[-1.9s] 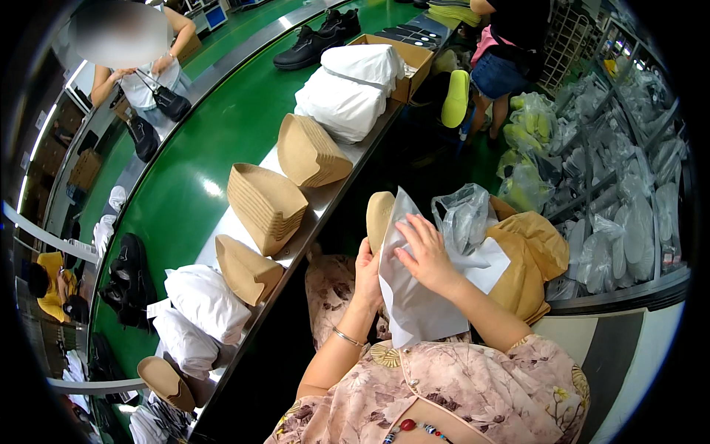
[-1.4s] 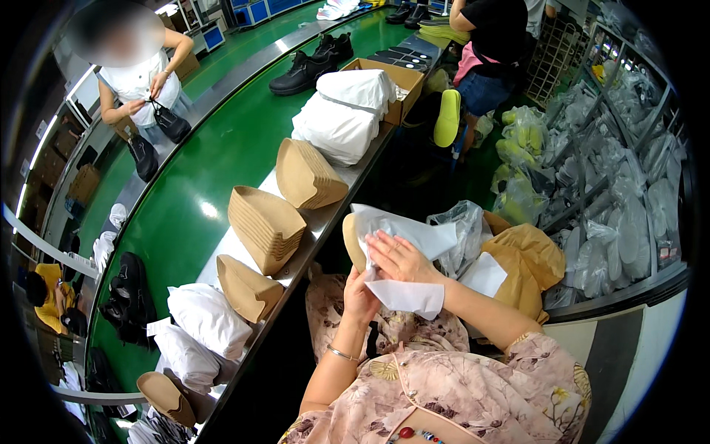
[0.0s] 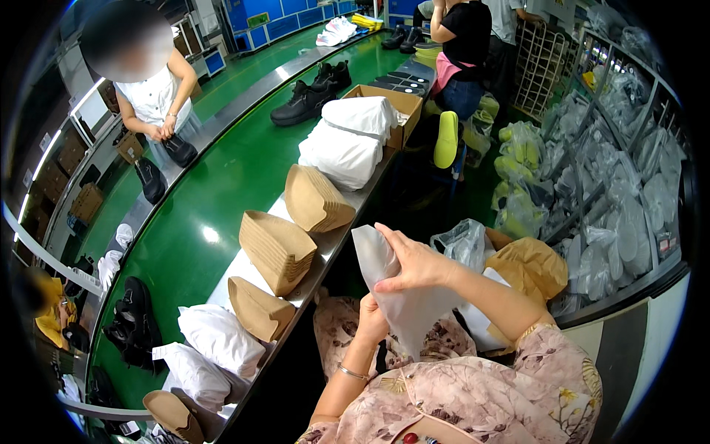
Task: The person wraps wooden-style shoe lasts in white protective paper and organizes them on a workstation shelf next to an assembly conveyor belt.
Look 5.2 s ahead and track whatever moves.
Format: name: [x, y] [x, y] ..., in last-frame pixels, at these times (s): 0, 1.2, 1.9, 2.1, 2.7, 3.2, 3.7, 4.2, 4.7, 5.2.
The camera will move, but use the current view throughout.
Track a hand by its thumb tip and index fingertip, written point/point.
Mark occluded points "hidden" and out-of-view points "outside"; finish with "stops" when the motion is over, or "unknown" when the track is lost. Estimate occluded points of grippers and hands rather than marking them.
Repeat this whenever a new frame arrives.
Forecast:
shoe form wrapped in white paper: [394, 283] [359, 236] [365, 256] [367, 254] [365, 273] [349, 249] [327, 239] [263, 155] [225, 123] [228, 122]
left hand: [396, 297]/[401, 293] [369, 271]/[354, 255] [333, 276]/[367, 253] [341, 271]/[358, 253] [351, 281]/[369, 253] [338, 251]/[354, 234] [317, 249]/[341, 223] [265, 160]/[284, 147] [232, 128]/[240, 127] [213, 122]/[205, 127]
right hand: [380, 290]/[382, 224] [365, 254]/[388, 207] [397, 250]/[382, 251] [399, 249]/[385, 252] [383, 255]/[372, 268] [388, 276]/[393, 242] [377, 254]/[379, 241] [330, 141]/[301, 143] [247, 129]/[265, 113] [248, 130]/[246, 99]

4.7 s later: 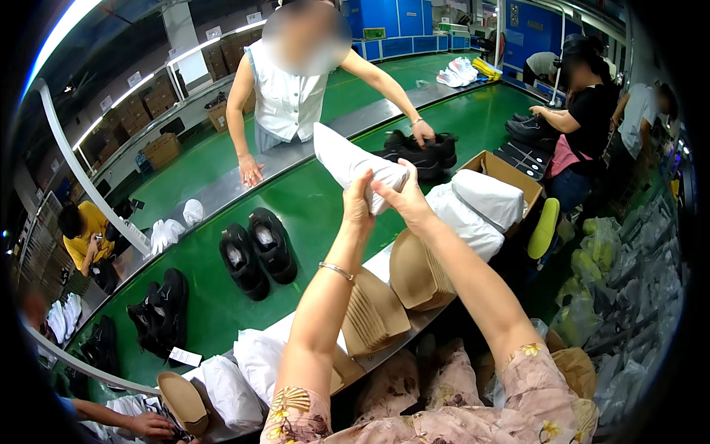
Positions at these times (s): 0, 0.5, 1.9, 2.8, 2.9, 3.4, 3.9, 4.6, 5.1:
shoe form wrapped in white paper: [357, 164] [361, 164] [322, 206] [309, 220] [309, 220] [299, 231] stops
shoe form wrapped in white paper: [260, 357] [260, 357] [260, 357] [260, 357] [260, 357] [260, 357] [260, 357] [288, 342] [313, 326]
black sneaker: [410, 159] [410, 159] [332, 230] [333, 252] [332, 251] [304, 244] stops
left hand: [362, 171]/[366, 167] [337, 150]/[324, 149] [317, 190]/[313, 189] [316, 201]/[313, 205] [316, 200]/[312, 205] [275, 172]/[249, 155] [181, 422]/[171, 410] [278, 399]/[269, 387] [310, 386]/[280, 379]
right hand: [382, 181]/[398, 163] [378, 179]/[386, 144] [325, 215]/[329, 196] [321, 227]/[320, 214] [320, 226]/[320, 213] [348, 211]/[344, 200] [274, 394]/[261, 366] [296, 385]/[303, 351] [324, 373]/[335, 340]

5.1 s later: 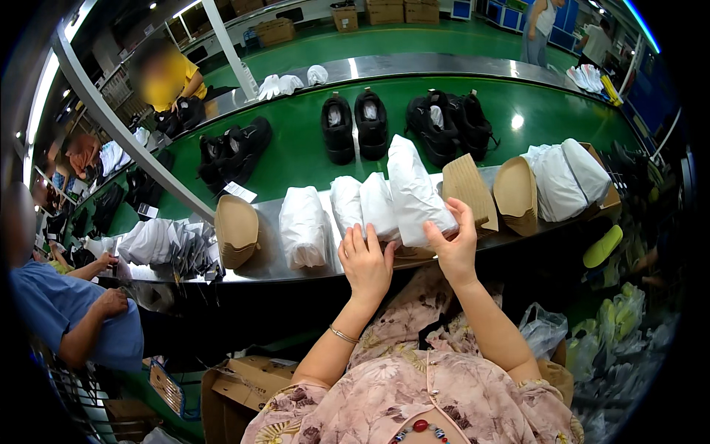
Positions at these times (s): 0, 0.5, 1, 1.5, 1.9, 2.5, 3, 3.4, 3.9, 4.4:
shoe form wrapped in white paper: [417, 194] [439, 154] [499, 88] [526, 125] [499, 123] [456, 114] [452, 118] [449, 117] stops
black sneaker: [470, 123] [470, 123] [470, 123] [457, 133] [459, 140] [460, 140] [456, 140] [453, 142] [445, 127] [445, 127]
left hand: [390, 246]/[369, 227] [425, 123]/[453, 137] [480, 63]/[484, 78] [472, 128]/[474, 128] [464, 99]/[455, 97] [460, 101]/[452, 103] [458, 99]/[450, 103] [457, 101]/[450, 108] [468, 81]/[449, 66] [325, 202]/[311, 142]
right hand: [427, 226]/[447, 201] [454, 210]/[482, 172] [508, 98]/[528, 100] [537, 135]/[549, 131] [509, 130]/[521, 126] [460, 124]/[468, 109] [448, 131]/[462, 121] [450, 125]/[456, 122] [542, 99]/[538, 94] [461, 211]/[454, 211]

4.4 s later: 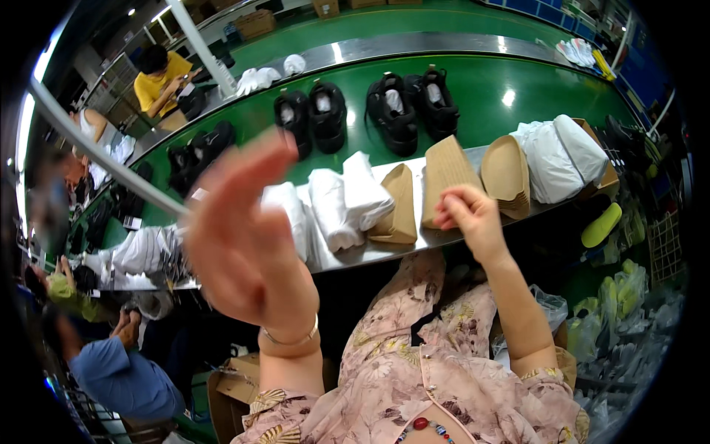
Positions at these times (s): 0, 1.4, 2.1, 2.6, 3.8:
shoe form wrapped in white paper: [366, 191] [365, 178] [370, 171] [330, 197] [320, 207]
left hand: [256, 217]/[241, 150] [357, 244]/[345, 228] [352, 240]/[343, 224] [360, 266]/[321, 248] [397, 217]/[394, 206]
right hand: [449, 198]/[441, 198] [380, 209]/[379, 184] [375, 212]/[378, 180] [337, 247]/[322, 218] [429, 204]/[432, 191]

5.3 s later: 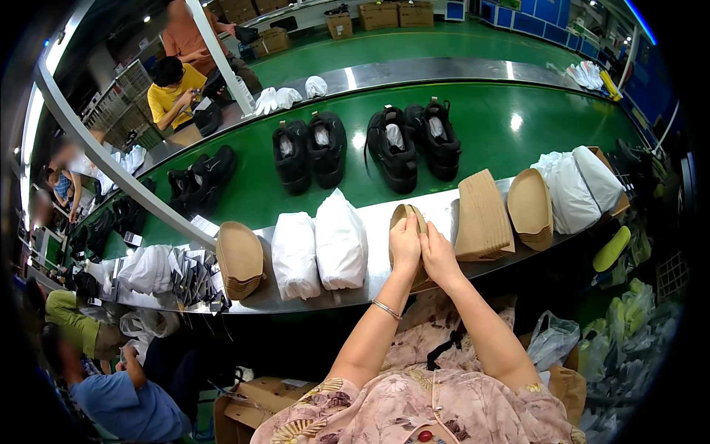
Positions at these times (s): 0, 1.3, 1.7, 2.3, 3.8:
brown cardboard shoe form: [407, 228] [516, 311] [514, 352] [505, 362] [513, 331]
white wrapping paper sheet: hidden [529, 396] [529, 396] [516, 392] [505, 366]
left hand: [410, 214]/[418, 229] [477, 290]/[489, 290] [504, 322]/[503, 330] [501, 336]/[501, 342] [495, 338]/[495, 342]
right hand: [421, 236]/[428, 221] [481, 349]/[530, 295] [538, 371]/[541, 364] [492, 383]/[487, 386] [487, 379]/[494, 367]

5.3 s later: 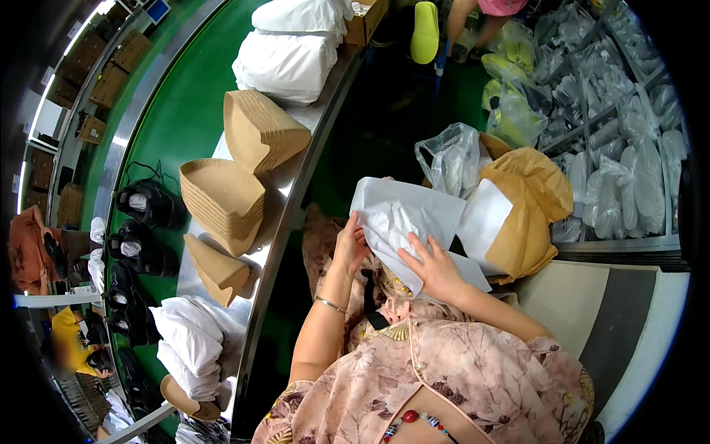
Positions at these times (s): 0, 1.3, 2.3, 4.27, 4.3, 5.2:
white wrapping paper sheet: [405, 228] [423, 248] [414, 182] [331, 233] [324, 230] [303, 211]
left hand: [356, 214]/[370, 220] [374, 228]/[380, 219] [348, 205]/[332, 192] [304, 215]/[340, 190] [282, 211]/[325, 186] [264, 221]/[320, 167]
right hand: [420, 276]/[401, 251] [405, 256]/[398, 230] [408, 194]/[428, 121] [387, 208]/[373, 151] [388, 230]/[373, 149] [381, 218]/[384, 206]

